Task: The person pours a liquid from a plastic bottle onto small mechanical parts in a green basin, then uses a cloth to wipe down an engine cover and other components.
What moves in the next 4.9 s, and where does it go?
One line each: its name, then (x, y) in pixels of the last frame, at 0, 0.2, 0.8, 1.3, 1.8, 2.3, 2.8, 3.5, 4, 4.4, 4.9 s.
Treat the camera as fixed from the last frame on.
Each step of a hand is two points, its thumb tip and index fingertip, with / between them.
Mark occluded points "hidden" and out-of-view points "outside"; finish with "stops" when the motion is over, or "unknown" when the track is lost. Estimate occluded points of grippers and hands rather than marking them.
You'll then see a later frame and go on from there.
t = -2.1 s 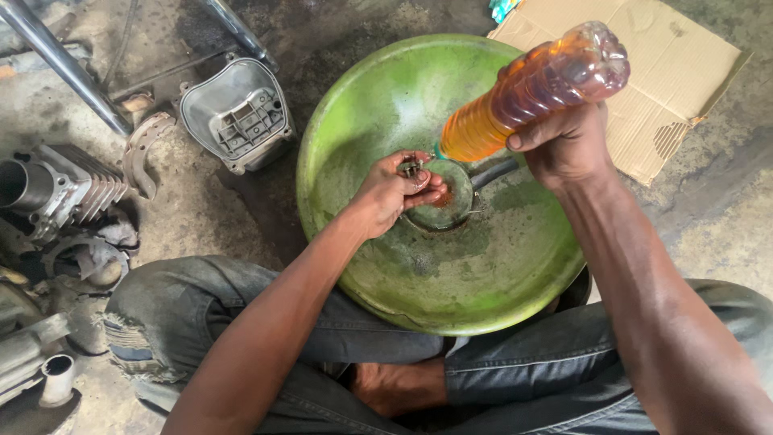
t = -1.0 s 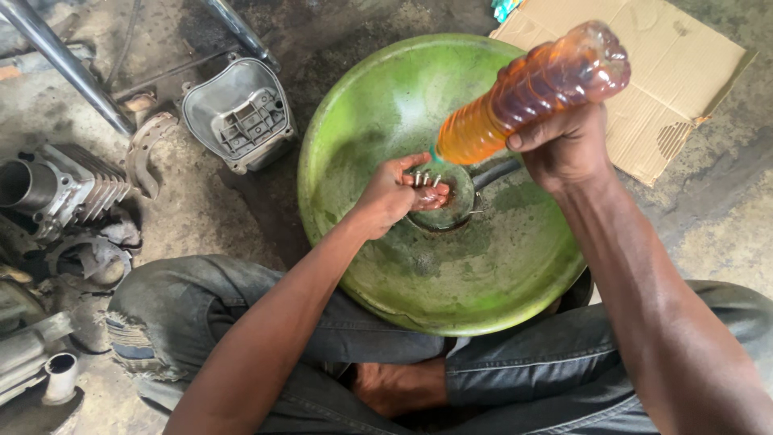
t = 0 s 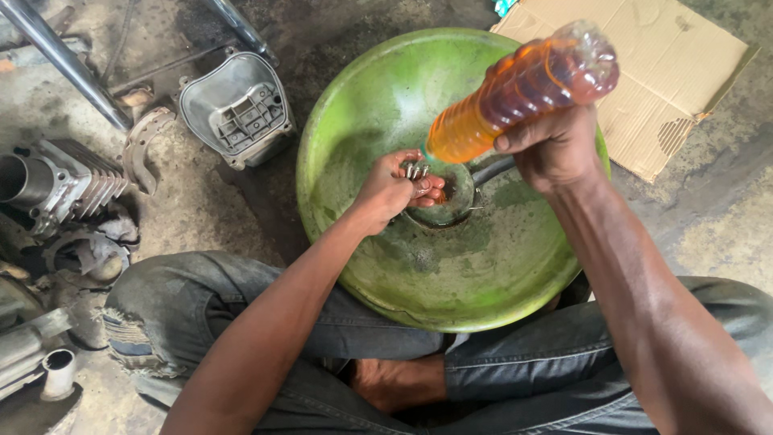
plastic bottle of orange liquid: (522, 95) (518, 98) (512, 99) (521, 96) (533, 96) (559, 80) (516, 130) (768, 16) (713, 21) (747, 5) (507, 186)
metal valve spring: (414, 170) (419, 172) (409, 169) (421, 174) (422, 174) (411, 149) (437, 97) (595, 19) (567, 51) stops
left hand: (425, 180)/(419, 155) (423, 180)/(426, 158) (432, 177)/(430, 161) (438, 189)/(438, 171) (440, 186)/(443, 159) (417, 166)/(427, 117) (435, 109)/(455, 70) (589, 16)/(605, 13) (579, 21)/(594, 11) (456, 97)/(473, 94) (412, 185)/(427, 175)
right hand: (496, 132)/(513, 63) (495, 138)/(514, 67) (490, 140)/(500, 72) (492, 133)/(510, 58) (515, 124)/(534, 53) (591, 46)/(570, 43) (524, 94)/(505, 95) (770, 36)/(742, 11) (725, 28)/(694, 18) outside/(722, 1) (491, 153)/(475, 155)

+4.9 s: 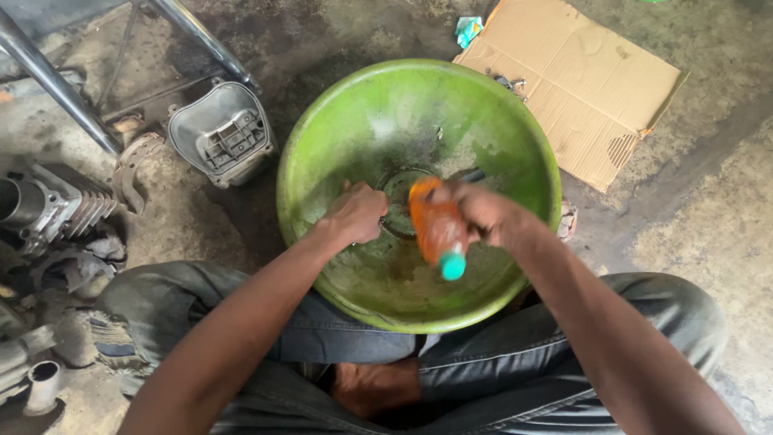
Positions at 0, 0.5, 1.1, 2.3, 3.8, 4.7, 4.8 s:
plastic bottle of orange liquid: (438, 226) (404, 289) stops
black sandpaper strip: (467, 178) (467, 178) (430, 190) (421, 169) (412, 177) (394, 186) (394, 187)
left hand: (367, 222)/(381, 213) (374, 207)/(378, 186) (368, 203)/(377, 190) (377, 195)/(384, 183) (376, 190)/(382, 186) (374, 198)/(379, 192) (374, 197)/(379, 192)
right hand: (429, 194)/(420, 193) (399, 250)/(426, 220) (427, 192)/(423, 192) (404, 174)/(404, 170) (400, 184)/(392, 177) (395, 200)/(380, 189) (395, 201)/(380, 190)

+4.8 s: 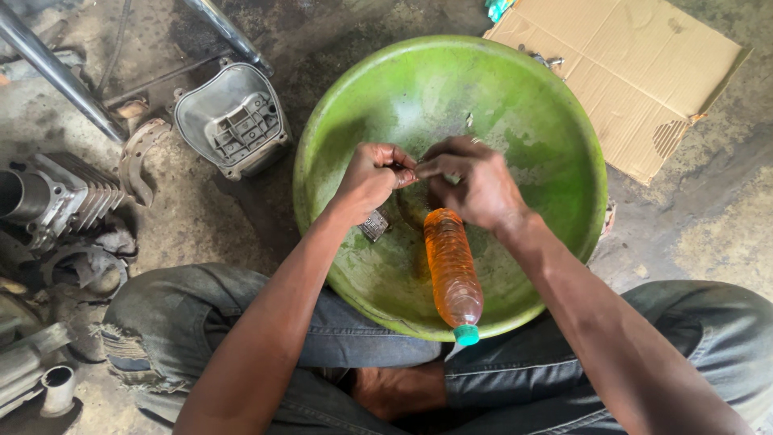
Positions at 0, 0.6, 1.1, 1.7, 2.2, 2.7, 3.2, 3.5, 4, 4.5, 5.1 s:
black sandpaper strip: (430, 167) (430, 171) (428, 175) hidden hidden (437, 168) (434, 175) (432, 180) hidden hidden (442, 156)
right hand: (438, 182)/(424, 170) (434, 183)/(423, 165) (432, 188)/(420, 175) (430, 191)/(420, 182) (434, 188)/(425, 179) (442, 179)/(431, 168) (434, 189)/(429, 181) (440, 189)/(427, 176) (436, 185)/(427, 175) (433, 190)/(425, 179) (456, 159)/(444, 148)

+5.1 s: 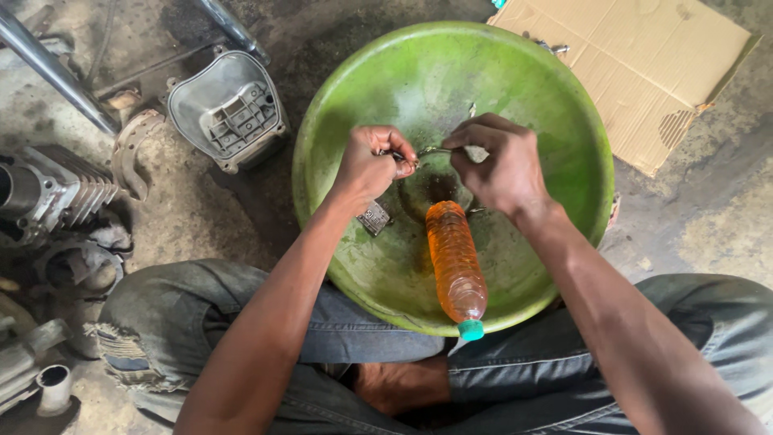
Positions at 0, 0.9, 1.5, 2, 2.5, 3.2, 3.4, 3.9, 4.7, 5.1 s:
small engine valve: (412, 163) (428, 158) (432, 170) (418, 146) (423, 150) (423, 156) (426, 163) (423, 155) (423, 156) (409, 144)
black sandpaper strip: (444, 147) (446, 179) (449, 157) (450, 137) (439, 151) (433, 153) (432, 150) (432, 149) (433, 149) (454, 159)
left hand: (405, 166)/(412, 160) (425, 167)/(426, 158) (433, 175)/(432, 169) (415, 151)/(413, 139) (420, 156)/(419, 147) (423, 164)/(421, 158) (424, 168)/(423, 163) (421, 161)/(417, 156) (417, 160)/(415, 153) (414, 152)/(418, 138)
right hand: (458, 150)/(446, 139) (443, 145)/(444, 139) (446, 143)/(449, 136) (445, 146)/(446, 123) (439, 151)/(442, 124) (441, 159)/(451, 126) (443, 158)/(450, 121) (445, 158)/(451, 119) (441, 161)/(447, 123) (453, 166)/(446, 154)

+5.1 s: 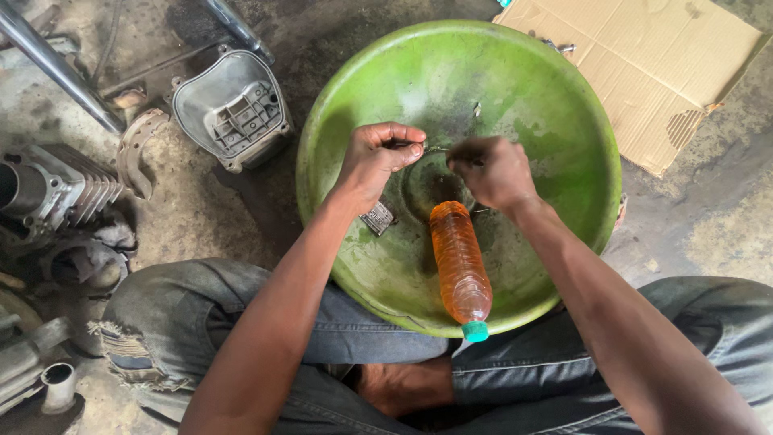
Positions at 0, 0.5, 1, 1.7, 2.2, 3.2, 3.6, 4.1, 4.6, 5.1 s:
small engine valve: (413, 144) (415, 147) (410, 156) (412, 164) (409, 164) (415, 161) (417, 161) (416, 161) (417, 164) (425, 166)
black sandpaper strip: (459, 158) (454, 179) (435, 161) hidden hidden hidden hidden hidden hidden hidden
left hand: (418, 152)/(422, 137) (415, 156)/(419, 135) (413, 166)/(419, 151) (410, 166)/(421, 156) (410, 166)/(420, 158) (406, 164)/(417, 159) (409, 163)/(418, 156) (410, 164)/(421, 157) (410, 166)/(423, 159) (411, 168)/(424, 166)
right hand: (458, 166)/(450, 154) (451, 182)/(443, 182) (453, 167)/(428, 159) (455, 173)/(427, 166) (452, 177)/(424, 167) (455, 174)/(436, 162) (451, 179)/(434, 166) (458, 170)/(433, 163) (460, 178)/(432, 167) (460, 179)/(434, 167)

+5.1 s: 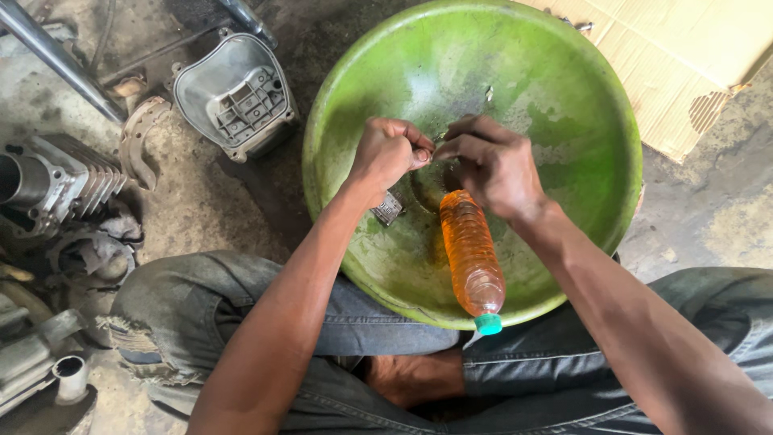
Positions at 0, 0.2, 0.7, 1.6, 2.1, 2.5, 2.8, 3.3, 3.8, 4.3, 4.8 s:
black sandpaper strip: hidden hidden hidden (464, 143) (460, 138) (457, 134) (443, 144) hidden hidden hidden hidden
left hand: (416, 155)/(430, 152) (415, 154)/(429, 152) (413, 154)/(428, 152) (428, 154)/(432, 140) (424, 143)/(432, 133) (420, 145)/(421, 139) stops
right hand: (467, 165)/(440, 153) (471, 160)/(443, 150) (467, 159)/(439, 149) (464, 148)/(448, 140) (454, 157)/(437, 148) (462, 140)/(449, 129) (448, 148)/(434, 139) (445, 154)/(433, 143) (450, 151)/(438, 139) stops

